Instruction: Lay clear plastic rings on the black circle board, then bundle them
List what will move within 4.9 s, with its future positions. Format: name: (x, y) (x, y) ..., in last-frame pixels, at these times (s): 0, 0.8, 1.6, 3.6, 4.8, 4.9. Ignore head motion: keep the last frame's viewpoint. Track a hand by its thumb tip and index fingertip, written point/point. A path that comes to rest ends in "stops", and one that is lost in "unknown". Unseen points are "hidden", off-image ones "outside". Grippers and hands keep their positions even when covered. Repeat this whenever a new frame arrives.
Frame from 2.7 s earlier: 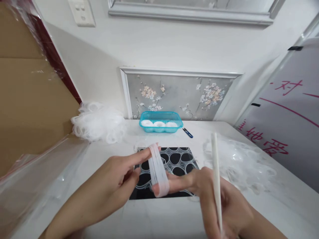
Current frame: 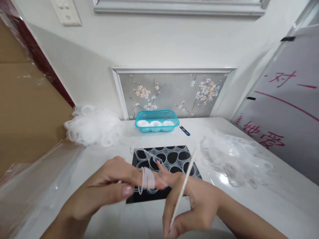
white stick tool with black tip: (182, 189) (201, 152) (203, 153) (199, 174) (265, 97) (267, 90)
bundle of clear plastic rings: (148, 179) (176, 125) (170, 121) (171, 120) hidden hidden
clear plastic sheet of linked rings: (163, 169) (163, 169) (163, 169) (163, 168) (163, 131) (165, 124)
left hand: (144, 185)/(159, 189) (178, 122)/(180, 125) (171, 120)/(171, 121) (161, 182)/(161, 165) (115, 119)/(112, 127) (116, 112)/(112, 120)
right hand: outside/(166, 238) (186, 165)/(183, 164) (191, 165)/(188, 164) (209, 194)/(205, 197) (215, 122)/(217, 125) (217, 114)/(216, 114)

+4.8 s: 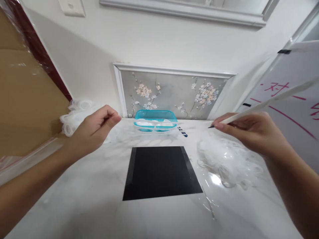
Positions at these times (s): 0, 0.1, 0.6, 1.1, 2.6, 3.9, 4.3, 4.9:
white stick tool with black tip: (264, 104) (267, 98) (207, 157) (155, 157) (175, 133) (168, 135) (173, 156) (172, 156)
clear plastic sheet of linked rings: (164, 131) (167, 124) (163, 172) stops
left hand: (119, 116)/(114, 123) (120, 109)/(115, 117) (132, 170)/(122, 176) (137, 185)/(139, 177) (141, 193)/(142, 173) (138, 193)/(147, 178) (158, 194)/(158, 173) (165, 203)/(166, 181)
right hand: (216, 125)/(217, 128) (218, 118)/(217, 117) (202, 176)/(206, 182) (144, 168)/(143, 169) (163, 138)/(162, 140) (164, 137)/(161, 139) (166, 162)/(163, 163) (164, 165)/(162, 166)

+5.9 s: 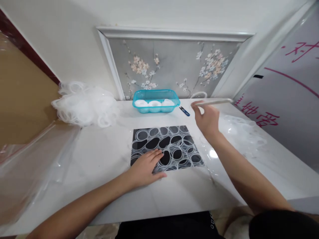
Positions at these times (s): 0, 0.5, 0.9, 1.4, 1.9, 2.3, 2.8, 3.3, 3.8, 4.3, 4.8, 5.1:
white stick tool with black tip: (213, 102) (215, 117) (203, 127) (207, 125) (188, 140) (187, 141) (189, 146) (223, 114) (241, 108) (198, 138) (193, 140) (195, 144)
left hand: (167, 176)/(163, 154) (188, 191)/(189, 170) (180, 166)/(180, 156) (181, 168)/(178, 154) (182, 168)/(179, 154) (182, 169)/(179, 154) (181, 168)/(177, 152) (179, 168)/(176, 153) (182, 159)/(179, 147) (187, 162)/(183, 147) stops
right hand: (193, 107)/(189, 107) (193, 123)/(189, 124) (184, 133)/(183, 134) (188, 129)/(186, 130) (179, 144)/(177, 146) (179, 144)/(177, 145) (180, 145)/(175, 147) (201, 115)/(197, 115) (215, 108)/(209, 109) (190, 141)/(187, 143) (187, 142)/(186, 143) (188, 145)/(182, 146)

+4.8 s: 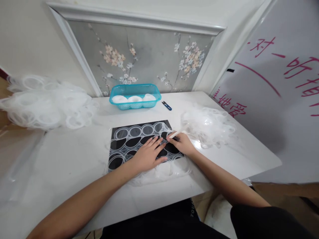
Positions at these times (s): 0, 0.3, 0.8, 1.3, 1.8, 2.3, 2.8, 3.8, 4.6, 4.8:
white stick tool with black tip: (173, 135) (175, 139) (233, 90) (203, 125) (191, 141) (195, 140) (177, 121) (187, 156) (160, 136) (126, 140)
clear plastic sheet of linked rings: (146, 151) (146, 151) (146, 151) (146, 151) (146, 151) (146, 151) (144, 151) (145, 159) (142, 155) (148, 154)
left hand: (167, 159)/(165, 144) (168, 159)/(165, 144) (166, 159)/(167, 146) (168, 146)/(172, 140) (165, 92)/(163, 97) (174, 150)/(173, 149) (119, 132)/(117, 131) (99, 195)/(103, 198) (116, 165)/(120, 158) (127, 180)/(126, 166)
right hand: (168, 138)/(167, 139) (168, 141)/(163, 143) (200, 99)/(198, 102) (187, 127)/(187, 128) (176, 150)/(173, 152) (183, 141)/(180, 141) (170, 127)/(170, 128) (183, 173)/(184, 177) (146, 143)/(145, 144) (120, 152)/(119, 152)

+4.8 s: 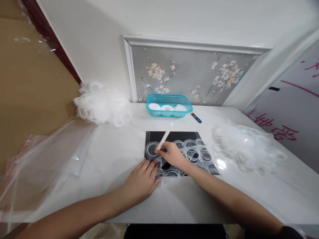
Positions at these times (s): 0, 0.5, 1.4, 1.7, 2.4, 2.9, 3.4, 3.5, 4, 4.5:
white stick tool with black tip: (162, 141) (164, 141) (177, 142) (178, 142) (179, 143) (167, 155) (192, 137) (189, 138) (190, 139) (213, 115)
left hand: (161, 178)/(159, 166) (161, 179)/(156, 167) (165, 182)/(166, 166) (165, 183)/(170, 171) (166, 183)/(166, 163) (167, 184)/(167, 164) (163, 193)/(175, 194) (166, 192)/(177, 189) (174, 168)/(179, 158) (170, 170)/(180, 158)
right hand: (156, 150)/(155, 150) (155, 153)/(154, 153) (168, 151)/(166, 152) (168, 151)/(166, 152) (168, 152)/(166, 152) (170, 152)/(164, 151) (185, 141)/(181, 141) (181, 146)/(178, 146) (181, 148)/(178, 148) (199, 120)/(196, 119)

